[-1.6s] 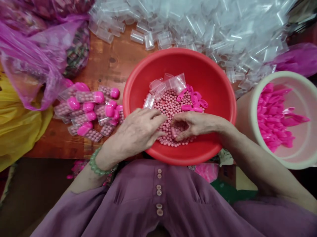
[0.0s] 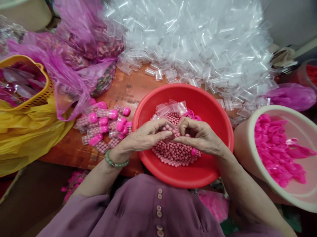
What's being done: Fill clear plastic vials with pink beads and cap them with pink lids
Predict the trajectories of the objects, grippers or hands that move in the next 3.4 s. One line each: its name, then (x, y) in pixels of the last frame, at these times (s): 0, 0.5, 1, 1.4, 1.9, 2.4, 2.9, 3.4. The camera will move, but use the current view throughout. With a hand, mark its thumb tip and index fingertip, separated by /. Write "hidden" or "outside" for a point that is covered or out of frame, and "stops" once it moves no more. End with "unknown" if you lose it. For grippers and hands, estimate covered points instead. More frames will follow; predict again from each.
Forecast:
clear vial of pink beads: (171, 131) (165, 123) (166, 122) (159, 117) (157, 116) (156, 113) (162, 117) (160, 121)
pink lid: hidden hidden (187, 118) (175, 113) (171, 127) (163, 128) (167, 108) (162, 112)
left hand: (176, 134)/(176, 133) (159, 102)/(173, 122) (173, 128)/(174, 124) (174, 126)/(168, 120) (168, 118)/(165, 116) (166, 115)/(164, 111) (173, 125)/(175, 115) (172, 124)/(176, 120)
right hand: (174, 139)/(185, 137) (184, 125)/(183, 120) (185, 111)/(182, 110) (178, 108)/(180, 107) (174, 128)/(167, 118) (168, 129)/(161, 126) (172, 109)/(170, 103) (168, 114)/(167, 111)

